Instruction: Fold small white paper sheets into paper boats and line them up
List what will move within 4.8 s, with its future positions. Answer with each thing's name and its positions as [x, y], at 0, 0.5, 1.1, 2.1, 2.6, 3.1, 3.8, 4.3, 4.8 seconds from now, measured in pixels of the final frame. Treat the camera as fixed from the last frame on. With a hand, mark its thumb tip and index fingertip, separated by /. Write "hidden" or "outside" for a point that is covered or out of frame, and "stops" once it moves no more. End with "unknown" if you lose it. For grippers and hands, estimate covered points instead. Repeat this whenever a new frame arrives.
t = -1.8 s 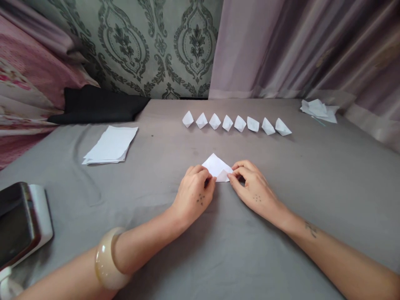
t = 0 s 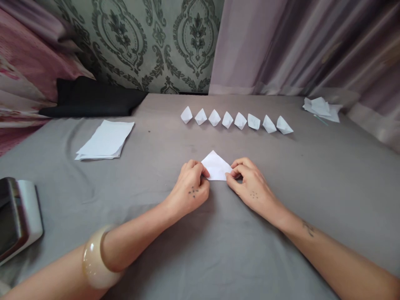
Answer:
small folded white paper sheet: [216, 166] [216, 166] [216, 166] [218, 166] [215, 166] [214, 170] [222, 172] [225, 173] [228, 172]
left hand: [201, 180]/[209, 179] [210, 177]/[209, 181] [210, 177]/[209, 179] [211, 178]/[223, 173] [209, 169]/[203, 158] [204, 170]/[205, 161] [213, 192]/[219, 178] [219, 187]/[223, 188] [222, 176]/[217, 182]
right hand: [229, 175]/[233, 181] [229, 175]/[233, 181] [229, 174]/[233, 181] [225, 193]/[219, 181] [222, 193]/[218, 176] [227, 182]/[220, 179] [243, 186]/[222, 181] [247, 194]/[227, 190] [251, 194]/[229, 193]

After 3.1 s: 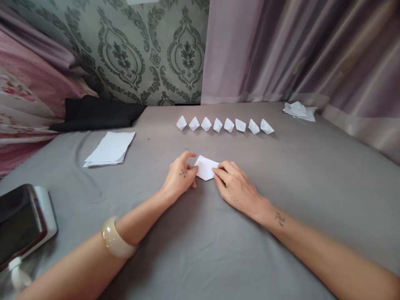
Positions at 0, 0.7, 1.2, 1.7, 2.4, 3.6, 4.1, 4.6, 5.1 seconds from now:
small folded white paper sheet: [206, 167] [213, 169] [216, 169] [218, 168] [218, 167] [218, 166] [216, 166] [211, 169] [212, 170]
left hand: [198, 168]/[199, 160] [206, 186]/[211, 174] [211, 181]/[216, 182] [214, 171]/[210, 177] [215, 171]/[212, 174] [214, 169]/[209, 173] [212, 165]/[208, 166] [200, 155]/[202, 157] [216, 186]/[206, 170]
right hand: [218, 176]/[212, 175] [232, 179]/[214, 176] [236, 185]/[219, 183] [238, 184]/[221, 186] [240, 184]/[219, 182] [233, 186]/[218, 187] [218, 175]/[215, 182] stops

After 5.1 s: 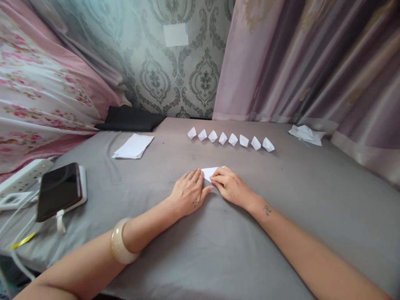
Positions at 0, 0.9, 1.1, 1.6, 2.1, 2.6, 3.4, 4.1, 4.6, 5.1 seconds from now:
left hand: [211, 188]/[205, 174] [204, 166]/[203, 167] [205, 165]/[205, 167] [207, 166]/[212, 166] [212, 171]/[212, 172] [211, 171]/[211, 173] [206, 174]/[209, 178] [207, 186]/[208, 186] [212, 172]/[207, 175] [210, 169]/[208, 169]
right hand: [214, 181]/[210, 184] [215, 179]/[226, 158] [215, 179]/[224, 158] [215, 179]/[219, 163] [215, 179]/[218, 169] [221, 172]/[219, 174] [227, 175]/[220, 179] [218, 181]/[215, 176] [221, 172]/[224, 177] [221, 171]/[218, 166]

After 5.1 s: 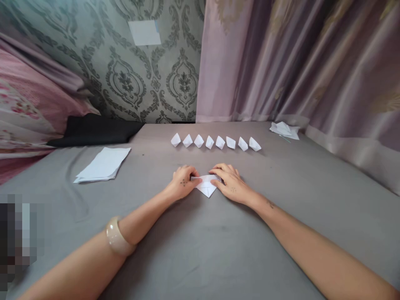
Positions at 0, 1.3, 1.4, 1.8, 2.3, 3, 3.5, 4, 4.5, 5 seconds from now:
small folded white paper sheet: [207, 184] [208, 176] stops
left hand: [200, 179]/[198, 179] [199, 178]/[198, 182] [200, 180]/[197, 185] [201, 184]/[198, 188] [199, 180]/[193, 186] [197, 179]/[192, 185] [196, 180]/[192, 186] [196, 180]/[196, 177] [200, 187]/[213, 185] [197, 188]/[203, 190]
right hand: [213, 180]/[209, 174] [219, 177]/[216, 183] [219, 180]/[216, 186] [217, 185]/[216, 189] [218, 180]/[220, 187] [218, 179]/[224, 187] [219, 180]/[225, 187] [219, 180]/[226, 186] [225, 176]/[221, 177] [210, 194]/[205, 185]

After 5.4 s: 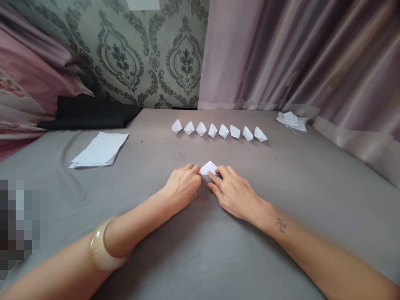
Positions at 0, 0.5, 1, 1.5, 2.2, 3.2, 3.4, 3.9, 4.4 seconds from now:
small folded white paper sheet: [209, 169] [211, 169] [210, 169] [214, 170] [214, 161] [212, 159] [212, 160] [215, 166] [215, 166]
left hand: [195, 181]/[195, 185] [201, 177]/[194, 185] [203, 172]/[200, 170] [208, 170]/[204, 171] [210, 161]/[213, 160] [213, 162]/[218, 157] [214, 163]/[218, 158] [216, 166]/[221, 161] [216, 166]/[221, 161]
right hand: [210, 185]/[208, 176] [219, 177]/[224, 187] [216, 170]/[215, 164] [217, 174]/[213, 170] [217, 168]/[221, 165] [219, 172]/[210, 154] [218, 171]/[209, 154] [217, 162]/[211, 161] [216, 162]/[211, 163]

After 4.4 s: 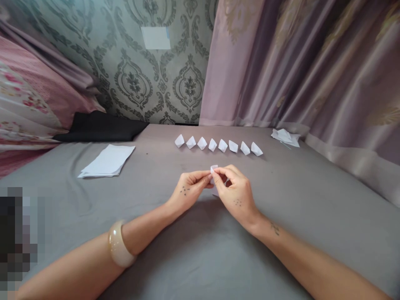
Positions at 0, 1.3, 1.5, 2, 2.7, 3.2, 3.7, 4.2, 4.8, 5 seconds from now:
small folded white paper sheet: [214, 178] [213, 186] [211, 188] [213, 190] [212, 194] [210, 195] [207, 196] [210, 195] [211, 196] [213, 196]
left hand: [215, 177]/[220, 173] [214, 174]/[217, 174] [211, 171]/[214, 171] [211, 173]/[211, 175] [209, 177]/[210, 179] [210, 175]/[211, 180] [210, 175]/[209, 178] [212, 173]/[212, 179] stops
right hand: [216, 173]/[211, 174] [217, 177]/[217, 186] [213, 176]/[216, 184] [211, 177]/[211, 176] [214, 180]/[208, 179] [217, 186]/[207, 178] [216, 183]/[207, 179] [212, 177]/[205, 179] [211, 180]/[208, 182] [211, 181]/[212, 184]

